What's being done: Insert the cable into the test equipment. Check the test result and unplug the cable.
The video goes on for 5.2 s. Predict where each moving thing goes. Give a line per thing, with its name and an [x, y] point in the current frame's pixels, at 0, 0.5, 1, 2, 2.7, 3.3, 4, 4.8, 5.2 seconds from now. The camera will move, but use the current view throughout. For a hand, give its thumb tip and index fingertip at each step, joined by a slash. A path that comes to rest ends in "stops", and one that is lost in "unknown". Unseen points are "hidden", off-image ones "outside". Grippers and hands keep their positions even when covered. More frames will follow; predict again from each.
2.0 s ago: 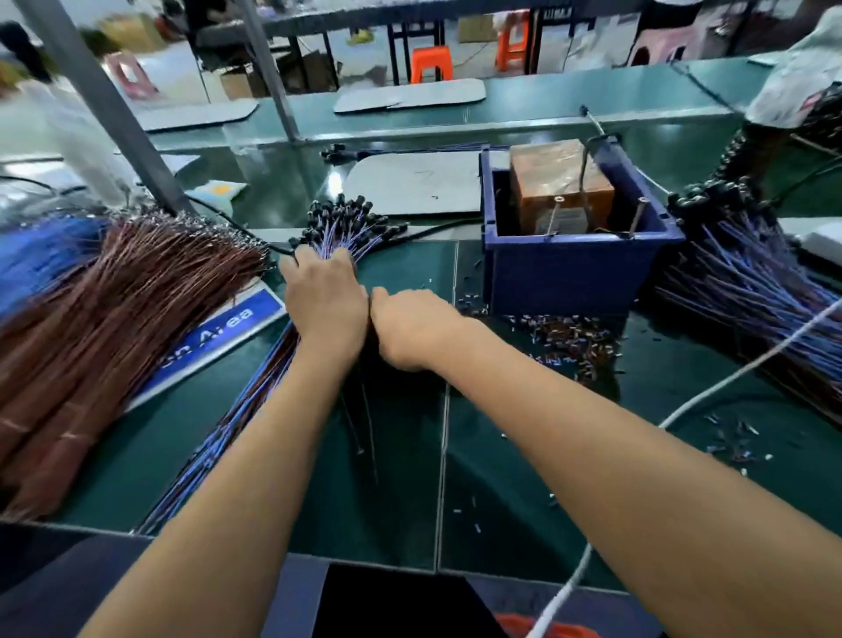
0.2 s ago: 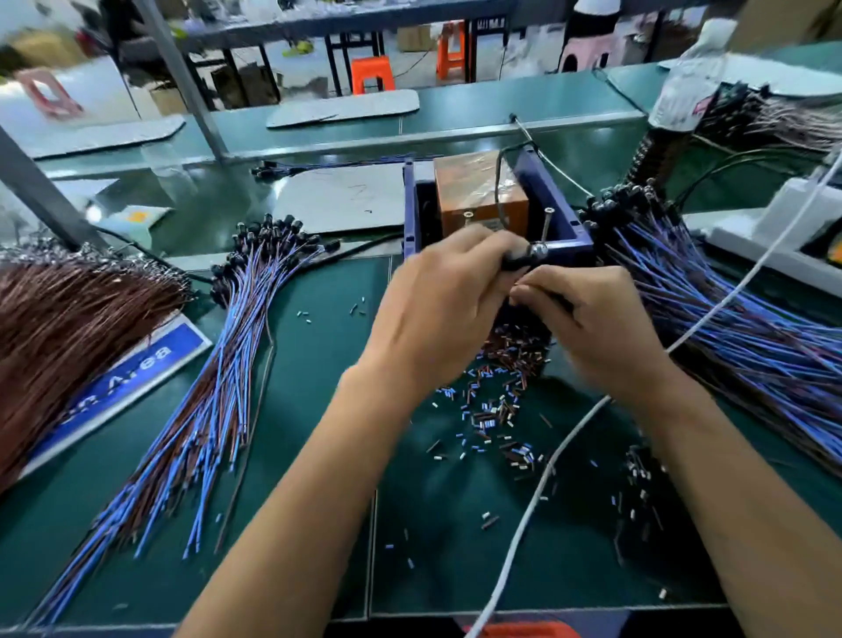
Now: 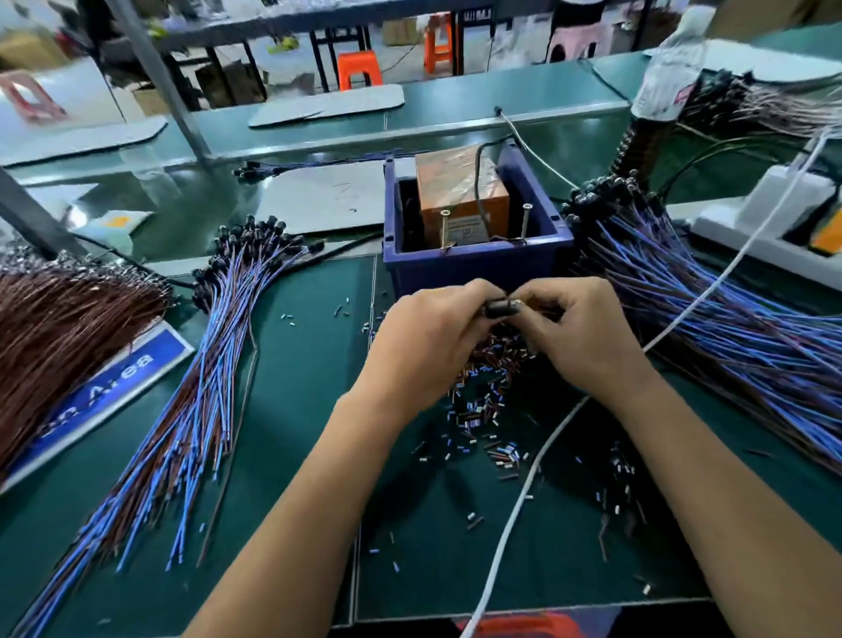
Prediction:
blue and brown cable with bulb: [497, 309] [467, 316] [466, 321] [465, 313] [467, 369] [464, 371] [536, 389] [824, 272] [723, 217]
left hand: [488, 312]/[496, 295] [442, 326]/[467, 322] [444, 320]/[462, 336] [405, 266]/[415, 243] [410, 290]/[428, 257] [409, 298]/[430, 268] [513, 270]/[549, 256] [782, 255]/[799, 239] [688, 164]/[707, 185]
right hand: [501, 307]/[503, 324] [517, 290]/[517, 288] [528, 300]/[525, 288] [546, 252]/[531, 268] [555, 254]/[542, 252] [557, 254]/[543, 254] [600, 256]/[591, 251] outside outside

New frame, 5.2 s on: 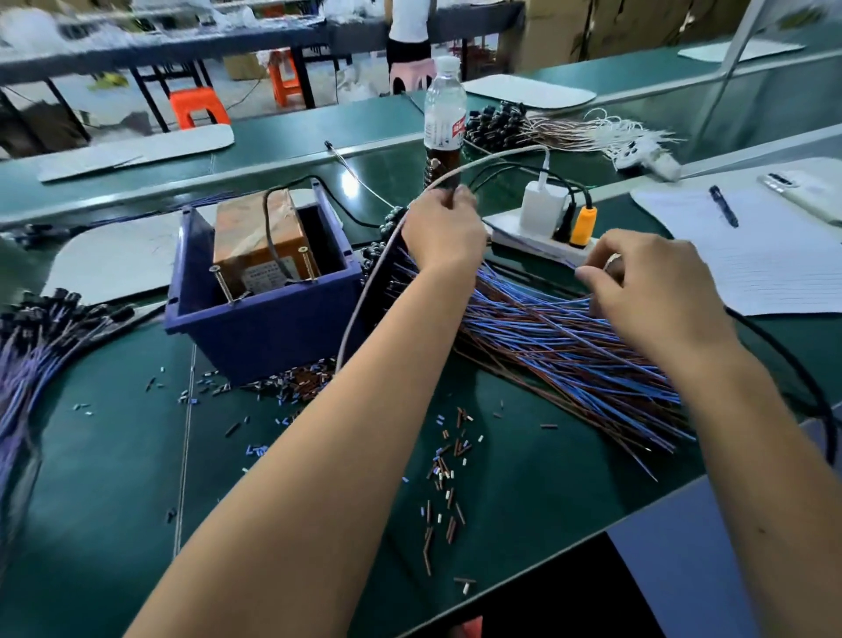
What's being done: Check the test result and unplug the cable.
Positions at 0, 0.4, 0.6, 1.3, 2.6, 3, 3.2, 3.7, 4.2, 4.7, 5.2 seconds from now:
blue and brown cable with bulb: hidden hidden hidden hidden [168, 316] [219, 316] [195, 334] [197, 346] [175, 374] [170, 383] [169, 374]
left hand: [457, 190]/[476, 206] [467, 244]/[441, 287] [427, 309]/[410, 355] [37, 380]/outside outside/[51, 262] [301, 343]/[310, 329] [255, 330]/[269, 320] [313, 352]/[314, 340] [301, 348]/[298, 354] [286, 344]/[288, 356] [293, 343]/[290, 357]
right hand: [576, 268]/[585, 276] [542, 287]/[551, 290] [454, 270]/[457, 276] [96, 439]/[105, 405] [342, 302]/[338, 318] [313, 348]/[315, 371] [326, 334]/[327, 350] [316, 344]/[319, 361] [328, 326]/[335, 339] [327, 315]/[322, 316] [318, 318]/[322, 330]

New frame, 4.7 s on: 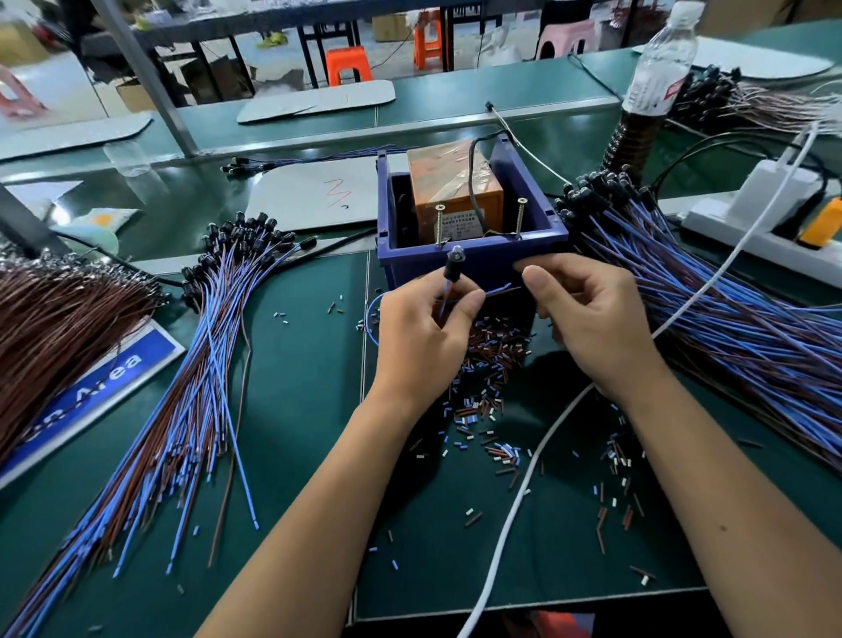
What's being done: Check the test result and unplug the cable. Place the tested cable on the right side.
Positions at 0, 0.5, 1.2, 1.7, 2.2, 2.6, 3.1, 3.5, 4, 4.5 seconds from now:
blue and brown cable with bulb: [371, 308] [373, 300] [362, 305] [329, 333] [324, 329] [328, 322] [333, 311] [657, 176] outside outside
left hand: [474, 293]/[473, 305] [483, 293]/[478, 306] [465, 276]/[472, 291] [407, 259]/[419, 259] [408, 258]/[422, 257] [416, 258]/[425, 255] [426, 254]/[439, 248] [752, 196]/[766, 209] outside outside
right hand: [524, 272]/[516, 272] [516, 273]/[516, 286] [511, 274]/[502, 274] [552, 247]/[542, 260] [550, 238]/[537, 235] [542, 233]/[532, 224] [559, 246]/[555, 228] [818, 240]/outside outside outside

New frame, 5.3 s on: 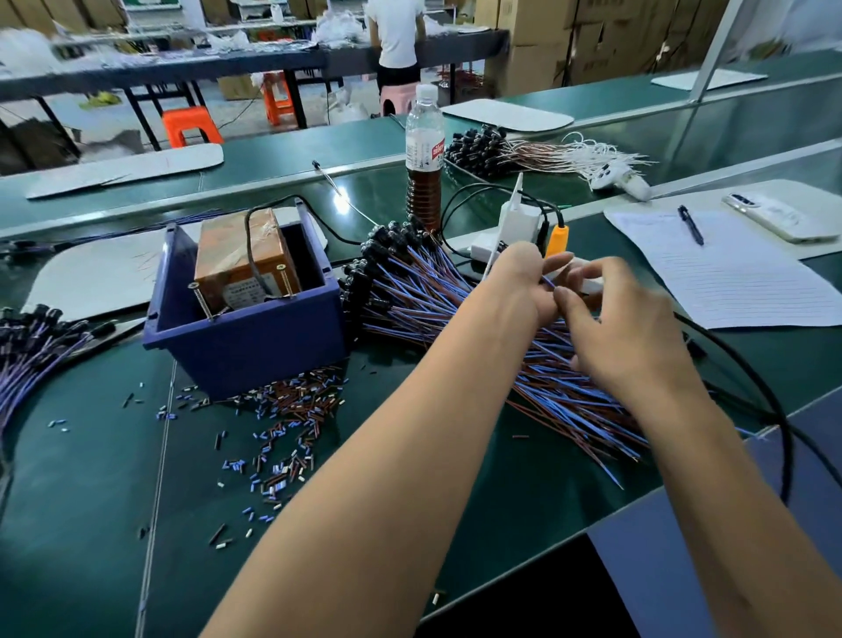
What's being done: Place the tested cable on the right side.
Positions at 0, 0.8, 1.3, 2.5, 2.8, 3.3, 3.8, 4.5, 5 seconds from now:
blue and brown cable with bulb: [550, 283] [473, 286] hidden hidden hidden hidden hidden hidden hidden
blue and brown cable with bulb: hidden hidden hidden hidden hidden hidden hidden [10, 438] [103, 385]
thick bundle of blue and brown bulb cables: [513, 335] [513, 335] [488, 330] [478, 331] [477, 335] [368, 343] stops
left hand: [528, 265]/[562, 272] [440, 251]/[400, 262] [428, 301]/[400, 324] [439, 293]/[432, 306] [413, 328]/[417, 341] [66, 377]/[81, 419] [17, 389]/[20, 374] outside outside
right hand: [556, 288]/[568, 279] [516, 295]/[533, 311] [432, 327]/[481, 279] [437, 340]/[462, 276] [438, 333]/[460, 262] [151, 414]/[131, 400] [101, 472]/[89, 454] outside [263, 360]/[268, 365]

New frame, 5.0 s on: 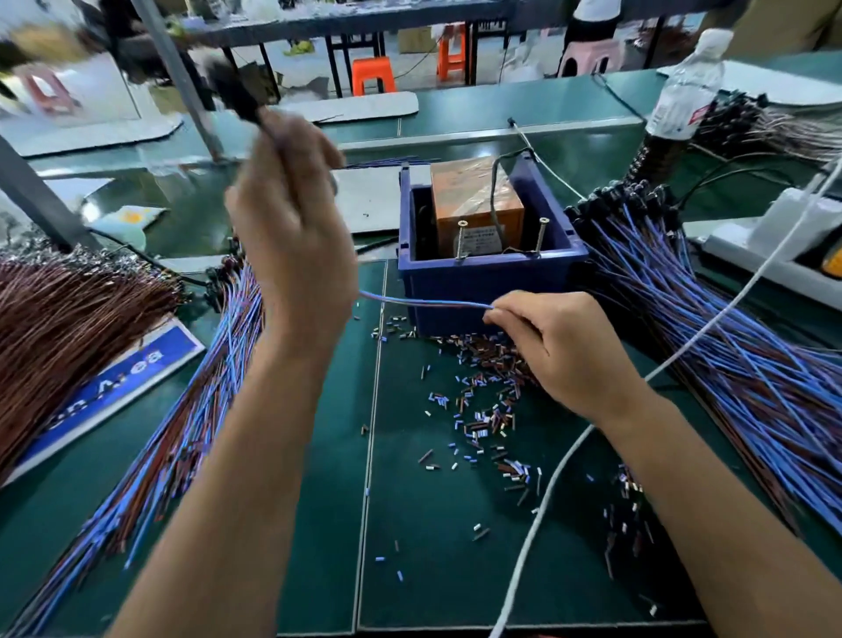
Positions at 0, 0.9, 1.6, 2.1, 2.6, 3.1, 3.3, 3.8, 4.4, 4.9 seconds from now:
blue and brown cable with bulb: [375, 297] [475, 341] [474, 344] [472, 342] [477, 341] [426, 341] [429, 341] [424, 342] [420, 345] [477, 319]
left hand: [291, 145]/[329, 168] [475, 309]/[473, 313] [485, 311]/[480, 328] [480, 307]/[477, 328] [486, 305]/[490, 325] [425, 275]/[427, 245] [432, 280]/[441, 251] [433, 286]/[449, 259] [429, 286]/[448, 258] [512, 261]/[542, 247]
right hand: [494, 310]/[490, 316] [516, 300]/[519, 315] [527, 295]/[523, 312] [562, 269]/[547, 288] [502, 316]/[496, 310] [568, 268]/[563, 270] [573, 267]/[576, 257] [578, 265]/[570, 246] [569, 270]/[566, 244] [622, 283]/[613, 266]

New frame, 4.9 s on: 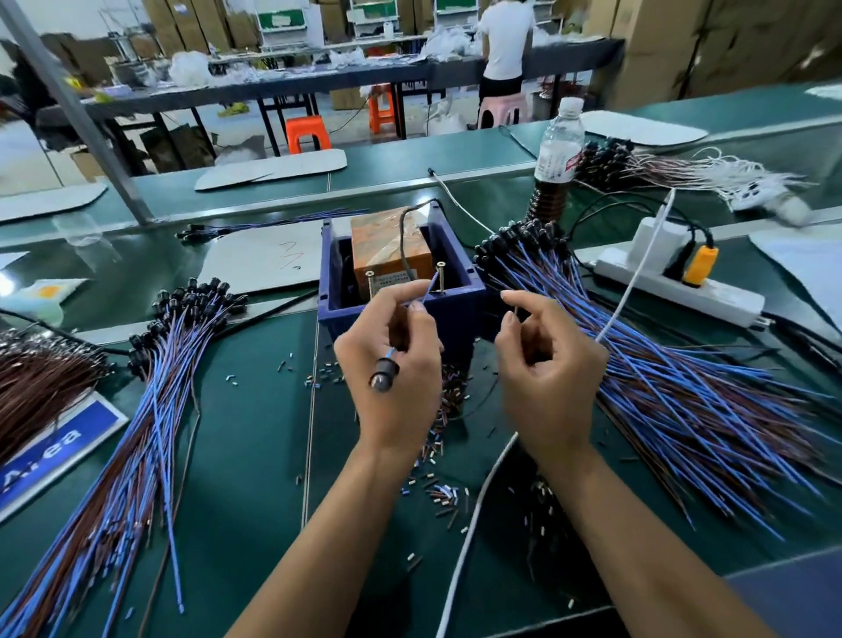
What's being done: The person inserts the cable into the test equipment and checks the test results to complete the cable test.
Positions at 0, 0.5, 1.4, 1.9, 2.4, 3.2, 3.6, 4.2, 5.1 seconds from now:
blue and brown cable with bulb: [391, 358] [764, 359] [623, 298] [626, 341] [704, 295] [604, 270] [591, 298] hidden hidden
slim bundle of blue and brown bulb cables: [138, 431] [138, 431] [138, 431] [138, 431] [138, 431] [138, 431] [138, 431] [138, 431] [124, 468]
left hand: [413, 303]/[436, 289] [729, 343]/[746, 343] [563, 267]/[559, 251] [632, 298]/[609, 293] [683, 332]/[688, 334] [575, 274]/[588, 246] [557, 300]/[558, 271] [225, 309]/[247, 300] [161, 377]/[163, 373]
right hand: [512, 312]/[503, 298] outside [683, 331]/[694, 346] [621, 350]/[636, 345] [663, 339]/[676, 321] [629, 282]/[619, 271] [614, 310]/[602, 300] [334, 373]/[335, 376] [260, 422]/[291, 419]

